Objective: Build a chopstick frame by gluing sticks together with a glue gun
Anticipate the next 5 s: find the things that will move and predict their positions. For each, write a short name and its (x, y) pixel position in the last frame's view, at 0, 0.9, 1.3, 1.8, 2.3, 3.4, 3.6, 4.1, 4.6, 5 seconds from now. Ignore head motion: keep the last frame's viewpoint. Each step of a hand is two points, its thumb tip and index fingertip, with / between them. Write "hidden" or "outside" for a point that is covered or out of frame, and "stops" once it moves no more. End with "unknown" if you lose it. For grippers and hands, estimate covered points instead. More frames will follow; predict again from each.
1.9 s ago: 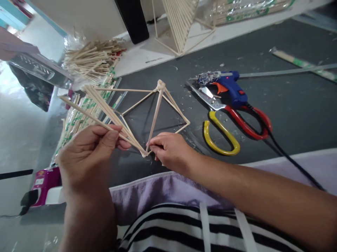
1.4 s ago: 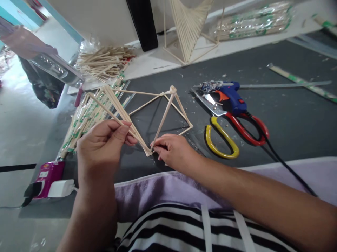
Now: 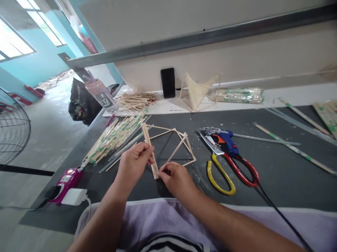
chopstick frame: (167, 148) (167, 149) (169, 150) (168, 150) (169, 151) (171, 151) (171, 150) (169, 151) (165, 152) (160, 148)
wooden chopstick: (151, 150) (157, 146) (158, 153) (156, 153) (155, 155) (155, 156) (155, 156) (154, 157) (153, 158) (148, 144)
left hand: (153, 148)/(154, 154) (129, 117)/(128, 113) (160, 143)/(160, 141) (156, 136)/(157, 137) (153, 139)/(152, 136) (153, 142)/(152, 143) (154, 143)/(151, 145) unknown
right hand: (160, 173)/(159, 175) (160, 172)/(159, 174) (161, 171)/(159, 175) (161, 171)/(159, 174) (161, 171)/(160, 173) (160, 172)/(159, 173) (160, 172)/(159, 173) (165, 167)/(163, 168) (151, 157)/(154, 156) (149, 158)/(152, 155)

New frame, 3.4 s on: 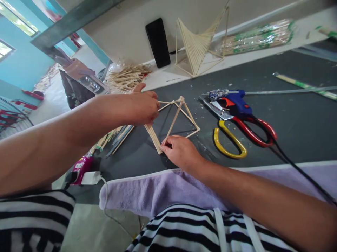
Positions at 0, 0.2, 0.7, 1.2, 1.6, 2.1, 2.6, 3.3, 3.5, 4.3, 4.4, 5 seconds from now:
chopstick frame: (171, 125) (171, 124) (168, 125) (163, 126) (157, 123) stops
wooden chopstick: (154, 133) (154, 133) (153, 134) (151, 135) (144, 121) (143, 125) (143, 126) stops
right hand: (163, 147)/(162, 149) (163, 147)/(162, 149) (167, 142)/(164, 143) (148, 134)/(153, 132) (147, 135)/(151, 132) (147, 137)/(149, 134) (147, 139)/(140, 131) (147, 137)/(141, 133) (147, 136)/(140, 133) (147, 136)/(140, 131) (148, 136)/(140, 131) (149, 136)/(145, 134)

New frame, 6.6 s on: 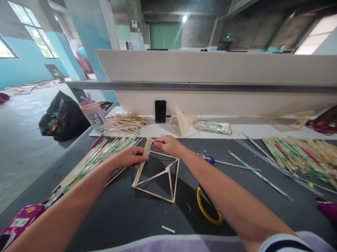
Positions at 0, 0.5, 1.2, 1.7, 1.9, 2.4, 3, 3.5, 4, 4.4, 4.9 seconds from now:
chopstick frame: (156, 172) (157, 181) (158, 178) (158, 179) (158, 180) (160, 179) stops
left hand: (150, 158)/(144, 162) (152, 163)/(146, 167) (143, 160)/(144, 158) (139, 156)/(133, 165) (129, 161)/(125, 171) (140, 189)/(141, 182) (139, 189)/(139, 186) stops
right hand: (153, 144)/(149, 145) (155, 147)/(155, 154) (156, 147)/(155, 151) stops

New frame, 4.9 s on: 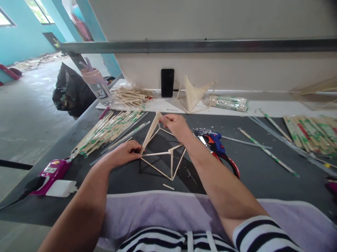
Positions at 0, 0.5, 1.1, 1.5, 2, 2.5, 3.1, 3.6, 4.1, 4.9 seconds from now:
left hand: (143, 156)/(144, 154) (141, 156)/(144, 155) (140, 158)/(144, 157) (143, 155)/(145, 155) (143, 155)/(145, 155) (143, 154)/(145, 155) (143, 155)/(144, 156) (141, 150)/(143, 143) (140, 148)/(142, 143) (204, 195)/(195, 206)
right hand: (158, 116)/(158, 122) (158, 116)/(158, 122) (158, 116)/(159, 122) (158, 116)/(158, 122) (158, 116)/(159, 122) (158, 117)/(159, 123) (159, 116)/(160, 122) (181, 99)/(179, 97) (218, 107)/(224, 111) (248, 162)/(252, 174)

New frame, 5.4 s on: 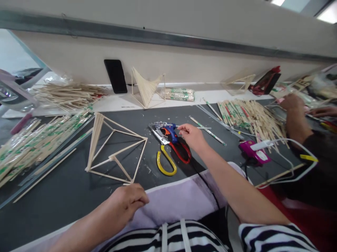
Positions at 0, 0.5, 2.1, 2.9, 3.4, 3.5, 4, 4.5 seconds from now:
clear green-printed chopstick wrapper: (61, 152) (61, 152) (164, 185) (178, 140) (180, 146) (180, 152) (182, 198) (172, 197)
wooden chopstick: hidden hidden (163, 185) (177, 140) (185, 139) (190, 138) (203, 137) (176, 163)
wooden chopstick: hidden hidden (164, 186) (179, 137) (186, 137) (190, 136) (201, 136) (173, 161)
left hand: (144, 201)/(148, 209) (102, 212)/(118, 191) (142, 202)/(142, 195) (167, 159)/(164, 168) (168, 164)/(162, 176) unknown
right hand: (182, 133)/(177, 130) (185, 129)/(187, 123) (184, 128)/(182, 122) (185, 126)/(181, 132) (200, 117)/(194, 122) (205, 114)/(200, 119) (208, 115)/(205, 119) (180, 146)/(173, 155)

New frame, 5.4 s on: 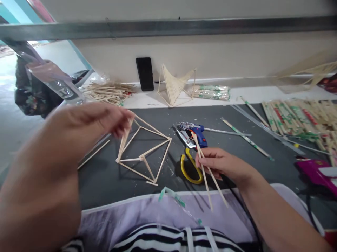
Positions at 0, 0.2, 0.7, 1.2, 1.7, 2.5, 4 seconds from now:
chopstick frame: (142, 148) (142, 148) (143, 140) (151, 128) (143, 124) (143, 124) (149, 127)
wooden chopstick: (211, 172) (209, 178) (206, 177) (212, 177) (180, 108) (138, 116) (140, 118)
wooden chopstick: (203, 173) (201, 178) (198, 176) (193, 173) stops
left hand: (116, 117)/(125, 113) (115, 108)/(130, 107) (142, 120)/(142, 121) (133, 116)/(134, 115) (143, 132)/(149, 133) (128, 131)/(127, 134) (134, 150)/(127, 151)
right hand: (197, 160)/(198, 167) (196, 165)/(194, 171) (192, 164)/(194, 170) (199, 168)/(194, 164) (161, 112)/(163, 114) (131, 100)/(137, 100) (136, 106)/(140, 104)

